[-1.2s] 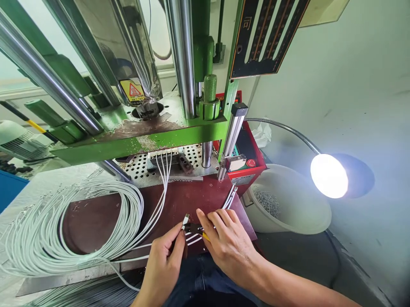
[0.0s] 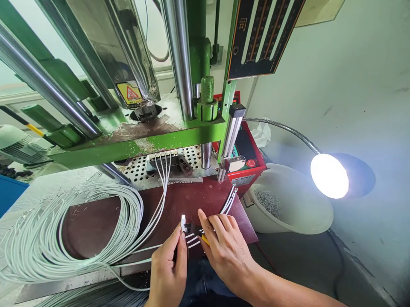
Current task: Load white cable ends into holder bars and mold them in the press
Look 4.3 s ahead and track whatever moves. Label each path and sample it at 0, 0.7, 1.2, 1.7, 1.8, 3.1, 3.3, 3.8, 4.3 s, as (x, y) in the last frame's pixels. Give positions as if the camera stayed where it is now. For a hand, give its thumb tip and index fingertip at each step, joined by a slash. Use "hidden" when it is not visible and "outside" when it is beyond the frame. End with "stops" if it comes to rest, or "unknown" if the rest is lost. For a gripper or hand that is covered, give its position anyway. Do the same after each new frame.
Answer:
yellow-handled cutting pliers: (202, 237) (204, 234) (205, 239) (203, 233) (206, 237) (220, 224) (218, 238) (208, 237) (221, 223)
white cable with connector: (183, 224) (185, 224) (185, 222) (187, 221) (187, 222) (201, 235) (194, 227) (191, 223) (189, 224)
left hand: (182, 241)/(184, 224) (185, 238)/(187, 221) (185, 234)/(188, 222) (186, 233)/(190, 224) (186, 234)/(191, 223) (200, 240)/(203, 238) (192, 235)/(196, 229) (191, 233)/(196, 226) (190, 232)/(192, 233)
right hand: (206, 234)/(199, 211) (205, 232)/(197, 208) (195, 243)/(190, 235) (205, 232)/(198, 213) (195, 242)/(190, 234) (207, 228)/(203, 220) (210, 237)/(206, 216) (211, 235)/(205, 210) (213, 223)/(206, 213)

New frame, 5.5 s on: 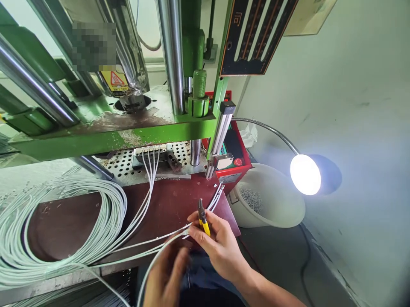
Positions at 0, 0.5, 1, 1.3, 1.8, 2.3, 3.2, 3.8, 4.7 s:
yellow-handled cutting pliers: (204, 223) (230, 238) (200, 254) (197, 249) (197, 250) (198, 249) (196, 228) (199, 252) (195, 249)
white cable with connector: (178, 235) (160, 238) (162, 238) (164, 241) (165, 239) (165, 238) (172, 241) (165, 238) (166, 237)
left hand: (186, 248)/(187, 237) (165, 239)/(172, 243) (168, 239)/(173, 239) (167, 246)/(174, 241) (167, 245)/(173, 241) (169, 244)/(175, 239) (173, 240)/(177, 243) (172, 236)/(174, 248) (169, 238)/(173, 242)
right hand: (186, 233)/(188, 227) (218, 240)/(203, 222) (197, 249)/(189, 240) (196, 244)/(185, 229) (194, 247)/(184, 229) (195, 243)/(184, 233) (180, 242)/(179, 239) (198, 249)/(188, 243) (195, 247)/(186, 240)

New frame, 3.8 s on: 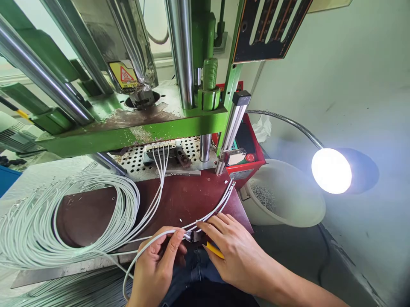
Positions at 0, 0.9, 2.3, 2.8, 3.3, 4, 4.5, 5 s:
yellow-handled cutting pliers: (211, 247) (207, 245) (218, 220) (244, 228) (225, 254) (217, 210) (214, 237) (212, 235)
white cable with connector: (177, 232) (178, 232) (199, 229) (192, 219) (196, 213) (201, 222) (194, 215) (194, 214)
right hand: (209, 245)/(199, 238) (207, 242)/(197, 235) (206, 223)/(203, 221) (244, 233)/(224, 232) (216, 278)/(212, 269) (205, 222)/(205, 205) (215, 239)/(205, 210) (214, 240)/(202, 214)

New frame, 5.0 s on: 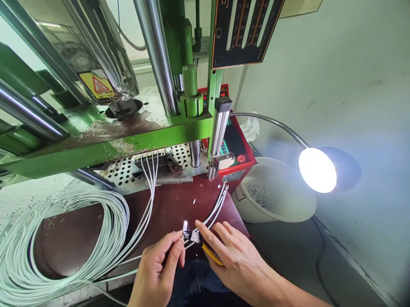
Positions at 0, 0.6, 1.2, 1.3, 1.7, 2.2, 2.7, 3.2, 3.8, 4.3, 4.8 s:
yellow-handled cutting pliers: (207, 248) (206, 255) (205, 255) (205, 256) (204, 257) (204, 259) (225, 253) (208, 234) (216, 242) (207, 242) (208, 240)
white cable with connector: (184, 229) (183, 232) (182, 234) (181, 236) (181, 236) (180, 237) (172, 236) (192, 244) (180, 234) (184, 236) (184, 239)
left hand: (185, 243)/(188, 257) (182, 241)/(186, 258) (180, 247)/(185, 254) (179, 246)/(183, 255) (178, 251)/(186, 251) (180, 240)/(185, 245) (166, 241)/(177, 242) (194, 253)/(201, 255) (180, 243)/(187, 249) (186, 243)/(190, 260) (184, 243)/(179, 274)
right hand: (210, 253)/(196, 226) (208, 270)/(193, 236) (204, 266)/(191, 233) (202, 282)/(189, 260) (204, 271)/(192, 230) (198, 286)/(185, 268) (219, 274)/(203, 233) (194, 241)/(198, 237) (216, 239)/(206, 222) (212, 237)/(199, 219) (207, 240)/(199, 221)

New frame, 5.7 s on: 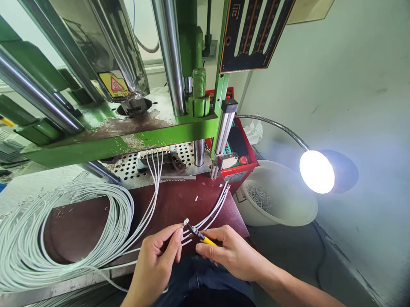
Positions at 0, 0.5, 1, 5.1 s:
yellow-handled cutting pliers: (204, 240) (240, 223) (204, 243) (190, 205)
white cable with connector: (185, 223) (176, 231) (183, 229) (197, 210)
left hand: (183, 233)/(181, 254) (173, 244)/(178, 248) (182, 244)/(190, 241) unknown
right hand: (196, 253)/(212, 263) (228, 220)/(223, 209) (194, 248)/(190, 235) (216, 184)/(203, 209)

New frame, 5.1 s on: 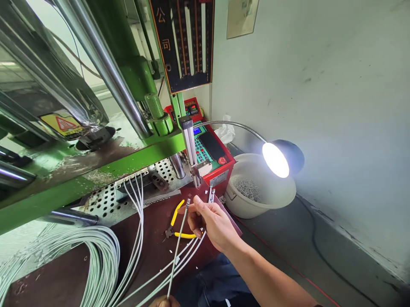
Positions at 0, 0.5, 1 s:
white cable with connector: (181, 231) (200, 227) (186, 224)
right hand: (194, 198)/(189, 227) (222, 183)/(223, 196) (178, 265)/(182, 267)

